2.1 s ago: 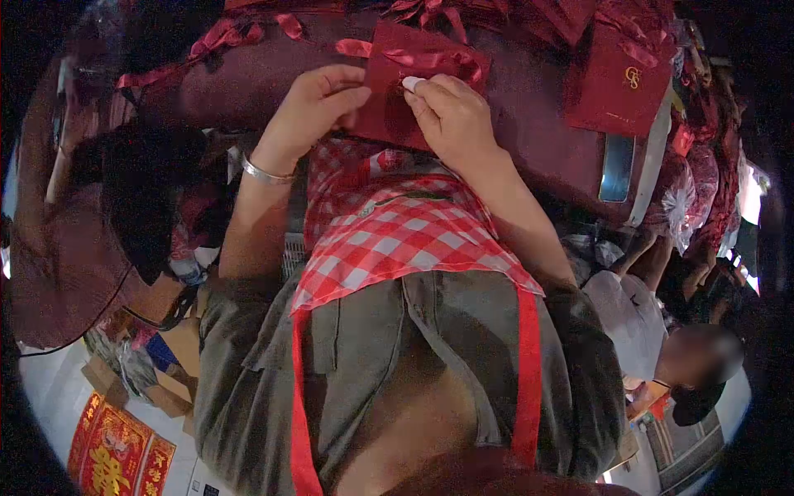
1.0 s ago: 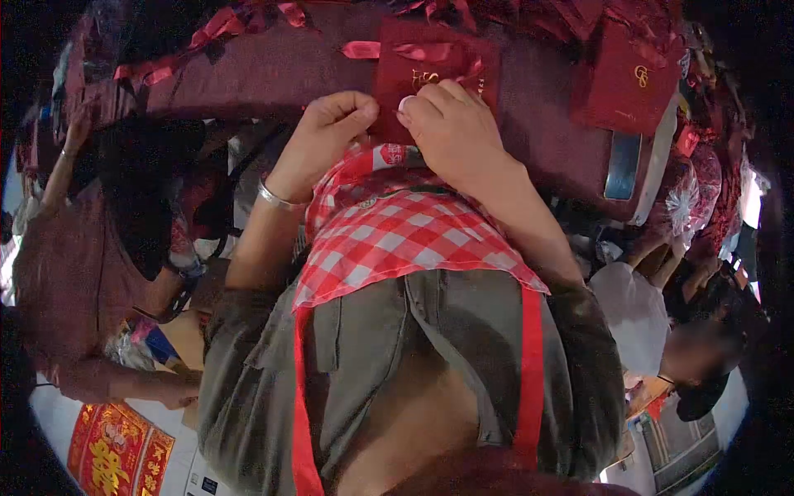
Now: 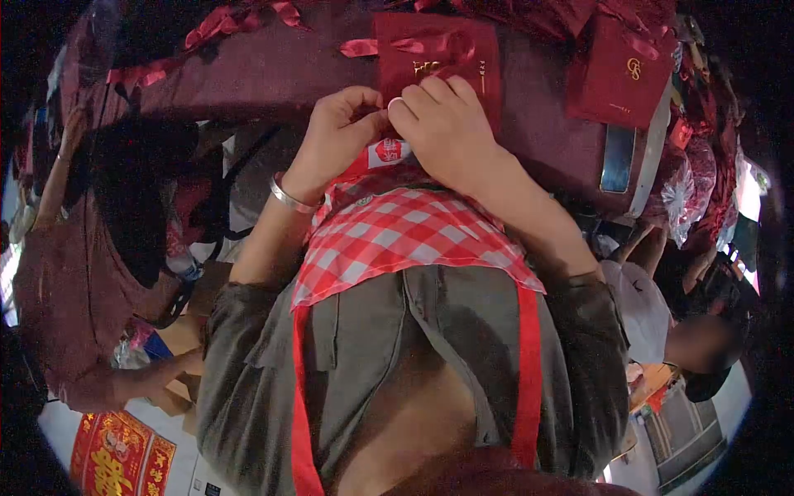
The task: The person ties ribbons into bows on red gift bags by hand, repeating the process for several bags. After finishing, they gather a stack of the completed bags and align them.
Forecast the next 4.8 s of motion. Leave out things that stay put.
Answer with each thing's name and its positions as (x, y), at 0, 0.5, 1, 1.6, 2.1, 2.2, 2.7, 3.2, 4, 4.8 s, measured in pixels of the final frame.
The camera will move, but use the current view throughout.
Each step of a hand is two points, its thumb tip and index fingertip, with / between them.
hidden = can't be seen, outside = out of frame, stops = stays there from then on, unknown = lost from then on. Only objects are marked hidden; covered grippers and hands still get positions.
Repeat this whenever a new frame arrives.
red gift bag with gold logo: (437, 69) (440, 68) (434, 60) (438, 66) (432, 70) (432, 67) (429, 70) (422, 73) (427, 104) (438, 84)
red satin ribbon: (432, 43) (429, 40) (420, 31) (429, 36) (404, 48) (400, 45) (356, 57) (345, 66) (315, 89) (340, 67)
left hand: (387, 114)/(390, 107) (394, 113)/(397, 99) (380, 105)/(385, 88) (378, 105)/(385, 87) (337, 92)/(334, 87) (327, 84)/(323, 78) (334, 77)/(331, 73) (319, 89)/(316, 83) (277, 101)/(276, 96) (307, 22)/(305, 16)
right hand: (407, 126)/(403, 114) (418, 120)/(416, 108) (411, 105)/(417, 91) (421, 110)/(413, 99) (425, 102)/(424, 67) (422, 101)/(421, 67) (423, 108)/(418, 74) (416, 106)/(458, 28) (486, 152)/(472, 107) (459, 106)/(467, 84)

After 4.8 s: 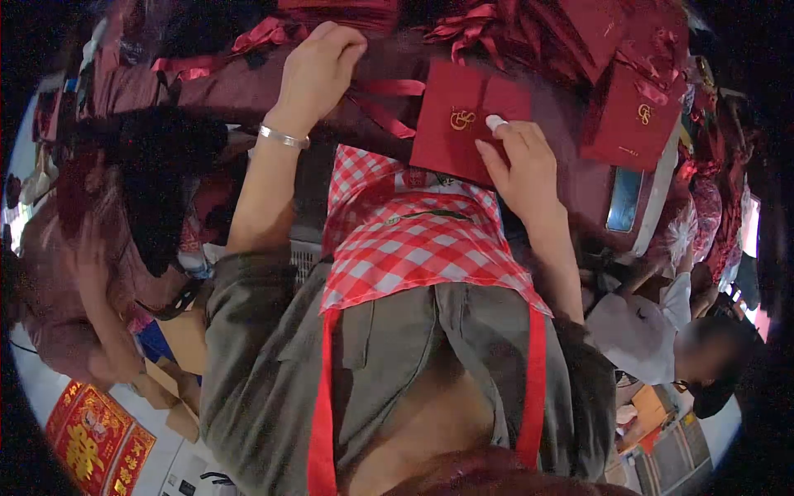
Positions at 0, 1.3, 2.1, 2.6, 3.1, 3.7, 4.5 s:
red gift bag with gold logo: (469, 122) (465, 118) (455, 128) (456, 127) (454, 128) (459, 128) (469, 145)
red satin ribbon: (382, 94) (364, 75) (350, 87) (356, 85) (365, 86) (353, 81) hidden
red satin ribbon: hidden (588, 138) (537, 147) (542, 142) (542, 138) (461, 93) (466, 110)
left hand: (357, 47)/(355, 41) (422, 98)/(420, 81) (436, 96)/(442, 85) (433, 100)/(438, 86) (440, 107)/(440, 86) (427, 93)/(441, 77) (404, 97)/(403, 90)
right hand: (486, 143)/(495, 123) (727, 211)/(717, 160) (473, 117)/(478, 105) (466, 105)/(473, 102) (461, 99)/(472, 101) (466, 114)/(479, 89) (485, 120)/(479, 99)

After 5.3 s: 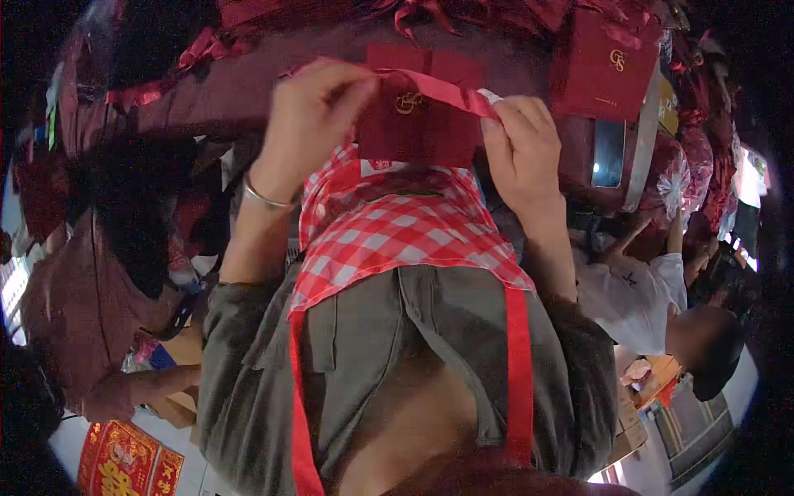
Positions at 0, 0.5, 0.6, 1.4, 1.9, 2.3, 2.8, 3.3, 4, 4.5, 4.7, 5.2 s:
red gift bag with gold logo: (419, 105) (423, 107) (420, 106) (427, 105) (434, 95) (432, 99) (432, 99) (430, 99) (434, 95) (441, 90) (436, 86) (429, 85)
red satin ribbon: (444, 91) (444, 88) (439, 87) (427, 86) (432, 71) (431, 73) (431, 72) (429, 72) (432, 69) (430, 68) (429, 63) (427, 62)
left hand: (368, 92)/(365, 67) (460, 165)/(460, 166) (441, 153)/(447, 152) (369, 131)/(375, 118) (375, 111)/(381, 91) (382, 143)/(381, 132) (384, 143)/(385, 133) (378, 141)/(384, 130) (382, 143)/(386, 125) (386, 141)/(387, 121) (382, 135)/(384, 110) (361, 125)/(370, 103)
right hand: (485, 120)/(486, 96) (475, 113)/(482, 98) (476, 108)/(482, 88) (426, 165)/(429, 155) (413, 114)/(420, 104) (413, 114)/(419, 104) (413, 114)/(419, 104) (406, 134)/(411, 121) (411, 129)/(418, 121) (399, 132)/(405, 124) (404, 136)/(409, 122) (406, 126)/(399, 116)

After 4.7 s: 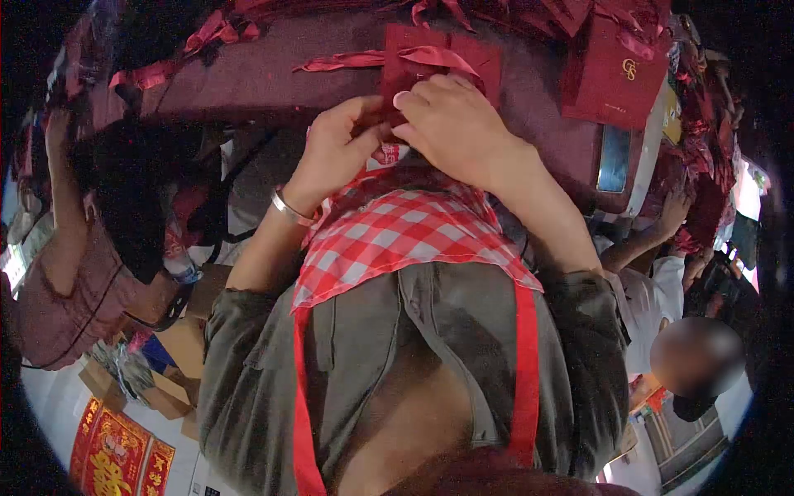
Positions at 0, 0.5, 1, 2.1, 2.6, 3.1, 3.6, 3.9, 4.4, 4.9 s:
red gift bag with gold logo: (440, 79) (434, 78) (430, 87) (431, 81) (432, 84) (427, 82) stops
red satin ribbon: (434, 56) (432, 54) (423, 49) (414, 74) (417, 74) (402, 74) (413, 66) (429, 81) (417, 71) (404, 67)
left hand: (384, 126)/(387, 102) (363, 115)/(373, 93) (365, 109)/(371, 99) (317, 68)/(316, 63) (320, 74)/(318, 68) (317, 75)/(313, 69) (312, 82)/(308, 78) (312, 82)/(309, 76) (315, 86)/(312, 78) (320, 86)/(308, 77)
right hand: (406, 128)/(412, 114) (408, 117)/(402, 107) (442, 124)/(485, 57) (431, 129)/(468, 69) (441, 119)/(463, 70) (408, 92)/(411, 56) (429, 79)/(439, 43) (452, 75)/(459, 47) (433, 106)/(413, 84) (405, 67)/(409, 33)

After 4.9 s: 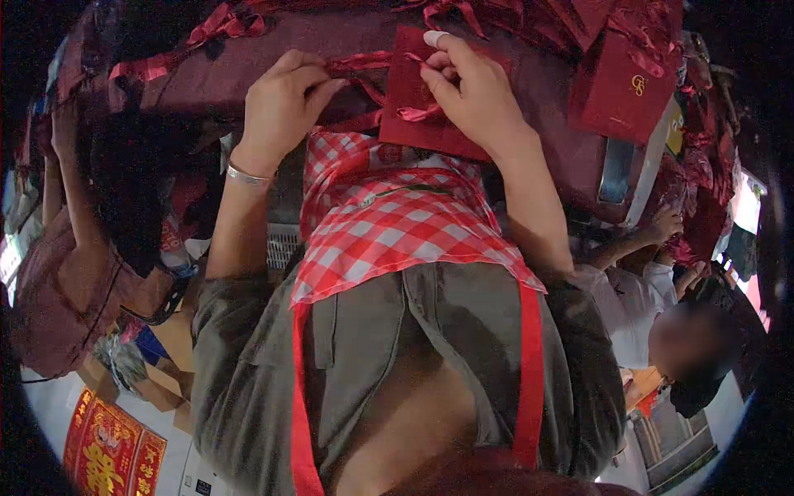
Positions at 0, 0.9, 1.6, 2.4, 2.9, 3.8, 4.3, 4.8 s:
red gift bag with gold logo: (442, 92) (427, 93) (429, 89) (434, 84) (522, 66) hidden outside outside
red satin ribbon: (424, 72) (420, 69) (420, 64) (387, 76) (432, 77) hidden hidden hidden
left hand: (336, 85)/(325, 75) (378, 49)/(386, 26) (327, 77)/(327, 55) (292, 82)/(288, 72) (293, 83)/(283, 66) (294, 66)/(289, 64) (290, 68)/(283, 68) (284, 64)/(278, 66)
right hand: (426, 73)/(431, 38) (437, 54)/(429, 32) (439, 56)/(431, 39) (419, 139)/(422, 85) (571, 102)/(614, 70) unknown

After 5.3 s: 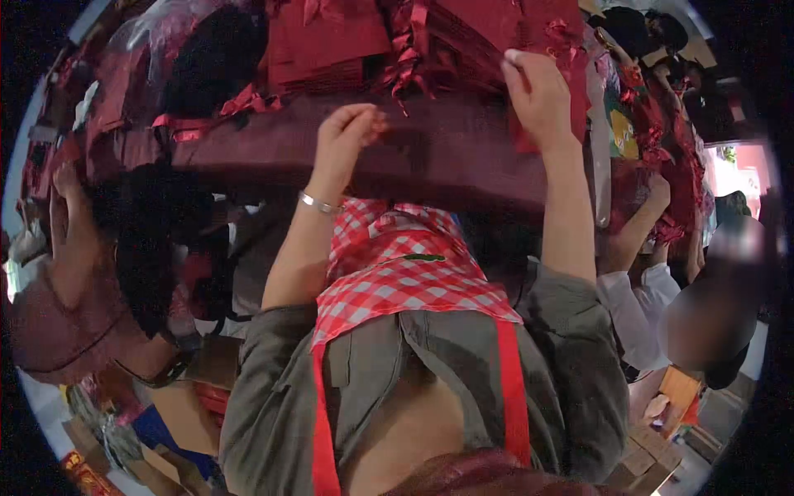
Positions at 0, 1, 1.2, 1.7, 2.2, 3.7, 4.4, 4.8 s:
stack of red gift bags with ribbon handles: (469, 37) (461, 27) (451, 35) (451, 36) (457, 59) (442, 130) (434, 118) (435, 107)
left hand: (366, 113)/(373, 108) (432, 40)/(440, 42) (443, 33)/(444, 35) (445, 52)/(422, 39) (438, 86)/(415, 60) (379, 166)/(373, 138) (412, 165)/(408, 123) (425, 144)/(427, 130)
right hand: (506, 66)/(510, 56) (452, 10)/(475, 1) (445, 20)/(469, 7) (519, 107)/(539, 83) (529, 104)/(550, 83) (526, 151)/(497, 94) (517, 147)/(494, 108) (493, 142)/(491, 96)

